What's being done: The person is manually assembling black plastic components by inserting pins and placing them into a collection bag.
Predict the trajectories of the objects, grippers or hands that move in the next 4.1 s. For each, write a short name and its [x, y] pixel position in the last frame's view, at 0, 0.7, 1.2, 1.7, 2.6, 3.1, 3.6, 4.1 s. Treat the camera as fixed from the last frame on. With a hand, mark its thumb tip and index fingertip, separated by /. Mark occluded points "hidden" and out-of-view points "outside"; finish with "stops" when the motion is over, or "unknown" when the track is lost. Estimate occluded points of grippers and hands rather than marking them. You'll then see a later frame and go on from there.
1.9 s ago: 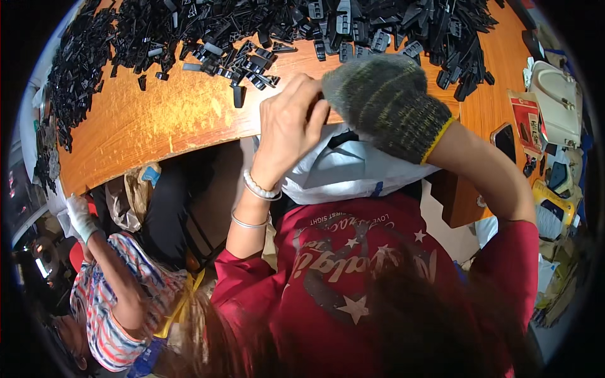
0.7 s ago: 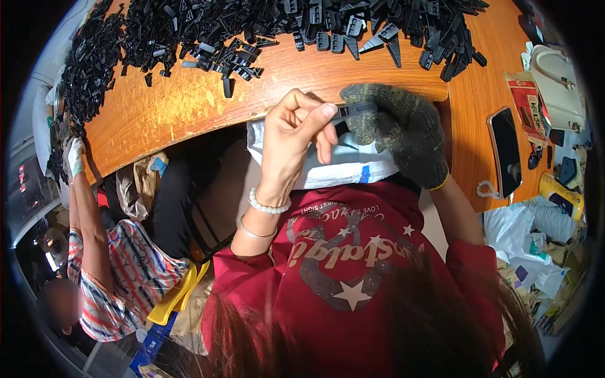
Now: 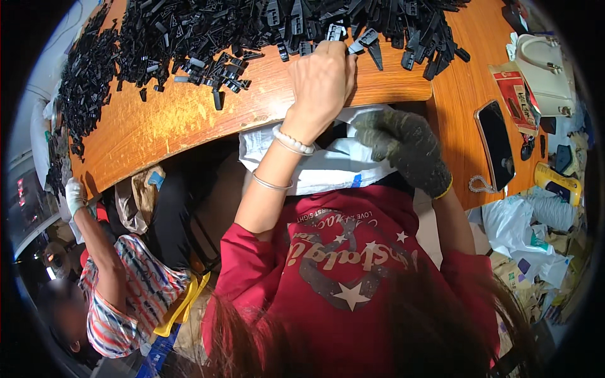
black plastic wedge shell: [336, 34] [340, 104] [359, 83] [326, 79] [315, 84] [353, 115] [363, 130] hidden
small black clip with wire pin: hidden [238, 82] [302, 81] [314, 85] [308, 86] [333, 114] [340, 132] hidden
left hand: [356, 59]/[340, 54] [256, 96]/[252, 83] [297, 88]/[294, 80] [311, 91]/[307, 83] [307, 94]/[302, 86] [329, 109]/[329, 112] [290, 46]/[275, 56] [298, 50]/[286, 55]
right hand: [370, 141]/[363, 124] [353, 105]/[349, 89] [365, 101]/[362, 83] [333, 93]/[330, 74] [324, 103]/[316, 75] [353, 130]/[340, 103] [365, 147]/[352, 119] [364, 125]/[355, 115]

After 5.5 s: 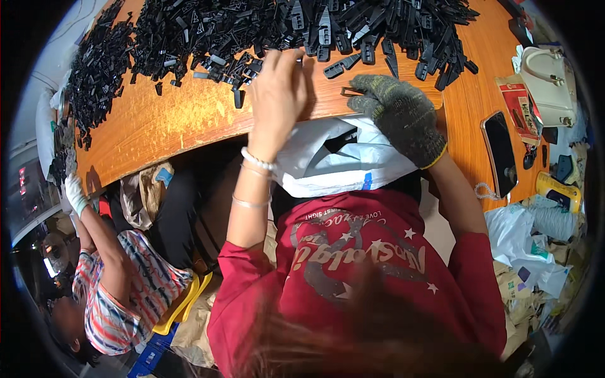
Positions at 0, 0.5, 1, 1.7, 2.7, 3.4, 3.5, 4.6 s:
black plastic wedge shell: [355, 92] [359, 96] [351, 98] hidden [373, 131] hidden hidden hidden
small black clip with wire pin: [299, 59] [330, 95] [330, 98] [328, 97] [353, 130] hidden hidden hidden
black plastic wedge shell: [340, 66] [340, 66] [340, 66] [340, 66] [340, 66] [367, 81] [368, 80] hidden
left hand: [306, 70]/[309, 60] [325, 101]/[324, 93] [330, 104]/[328, 96] [326, 102]/[324, 97] [353, 129]/[349, 121] [296, 95]/[295, 87] [279, 93]/[280, 83] [329, 104]/[327, 99]
right hand: [364, 107]/[354, 95] [361, 109]/[357, 91] [358, 110]/[346, 87] [347, 109]/[336, 97] [381, 146]/[371, 123] [364, 113]/[353, 95] [367, 112]/[354, 96] [362, 116]/[342, 97]

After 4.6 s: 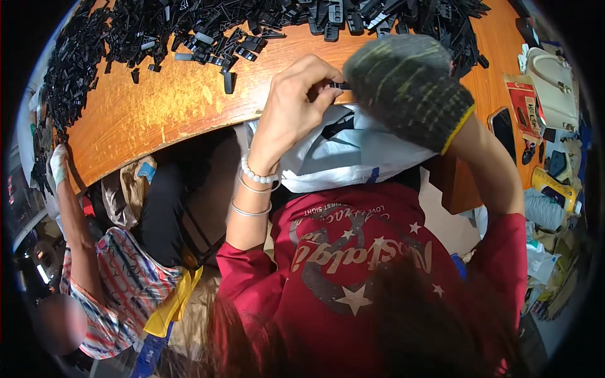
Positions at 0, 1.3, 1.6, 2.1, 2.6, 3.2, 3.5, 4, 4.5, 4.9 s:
black plastic wedge shell: hidden [368, 81] [389, 107] [380, 116] hidden hidden hidden hidden hidden hidden
small black clip with wire pin: [337, 86] [327, 81] [338, 108] [358, 115] hidden hidden hidden hidden hidden hidden
black plastic wedge shell: hidden hidden hidden hidden [370, 35] [370, 52] [369, 55] [373, 84] [372, 89] [371, 93]
small black clip with wire pin: hidden hidden hidden hidden hidden hidden [257, 68] [346, 84] [341, 87] [336, 90]
left hand: [335, 90]/[333, 84] [326, 85]/[323, 76] [333, 92]/[348, 91] [363, 107]/[349, 111] [386, 47]/[353, 47] [304, 74]/[297, 78] [267, 75]/[257, 74] [342, 92]/[339, 83] [342, 96]/[346, 85] [337, 95]/[337, 86]
right hand: [372, 105]/[351, 82] [369, 96]/[368, 85] [383, 120]/[374, 97] [376, 135]/[374, 122] [386, 136]/[378, 119] [364, 98]/[351, 74] [375, 104]/[362, 79] [381, 101]/[373, 75] [368, 98]/[365, 85] [369, 108]/[370, 92]

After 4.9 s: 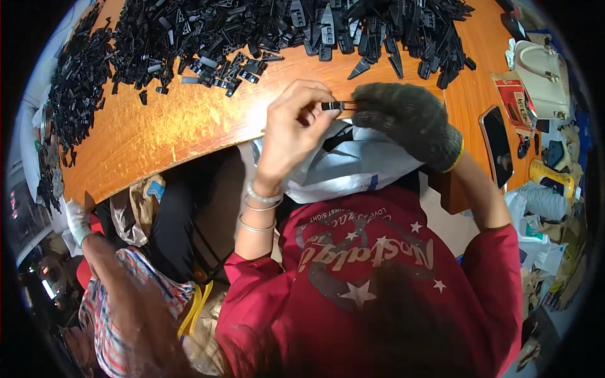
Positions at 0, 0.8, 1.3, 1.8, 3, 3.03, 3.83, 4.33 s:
black plastic wedge shell: [360, 68] [358, 66] [354, 110] [370, 96] hidden hidden [380, 111] hidden
small black clip with wire pin: hidden hidden hidden hidden hidden hidden [354, 111] [343, 145]
left hand: [333, 111]/[332, 102] [362, 78]/[342, 74] [346, 112]/[335, 102] [299, 74]/[294, 68] [325, 105]/[321, 99] [326, 106]/[323, 99] [337, 103]/[352, 100] [290, 6]/outside
right hand: [363, 120]/[364, 105] [380, 154]/[366, 127] [377, 98]/[359, 99] [369, 108]/[367, 86] [359, 112]/[347, 96] [355, 108]/[347, 93] [380, 118]/[368, 90] [372, 150]/[361, 138]

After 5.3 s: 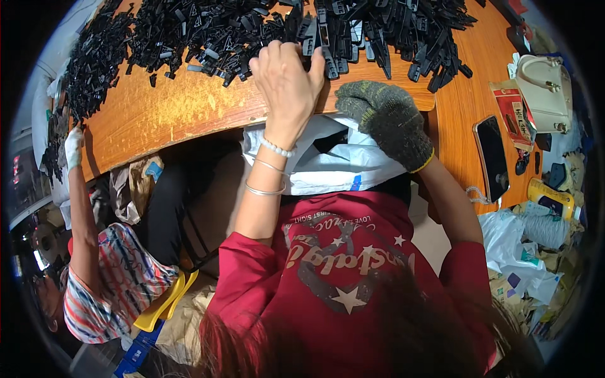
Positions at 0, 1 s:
left hand: [320, 52]/[298, 55] [305, 99]/[299, 95]
right hand: [361, 119]/[338, 102] [359, 107]/[350, 90]

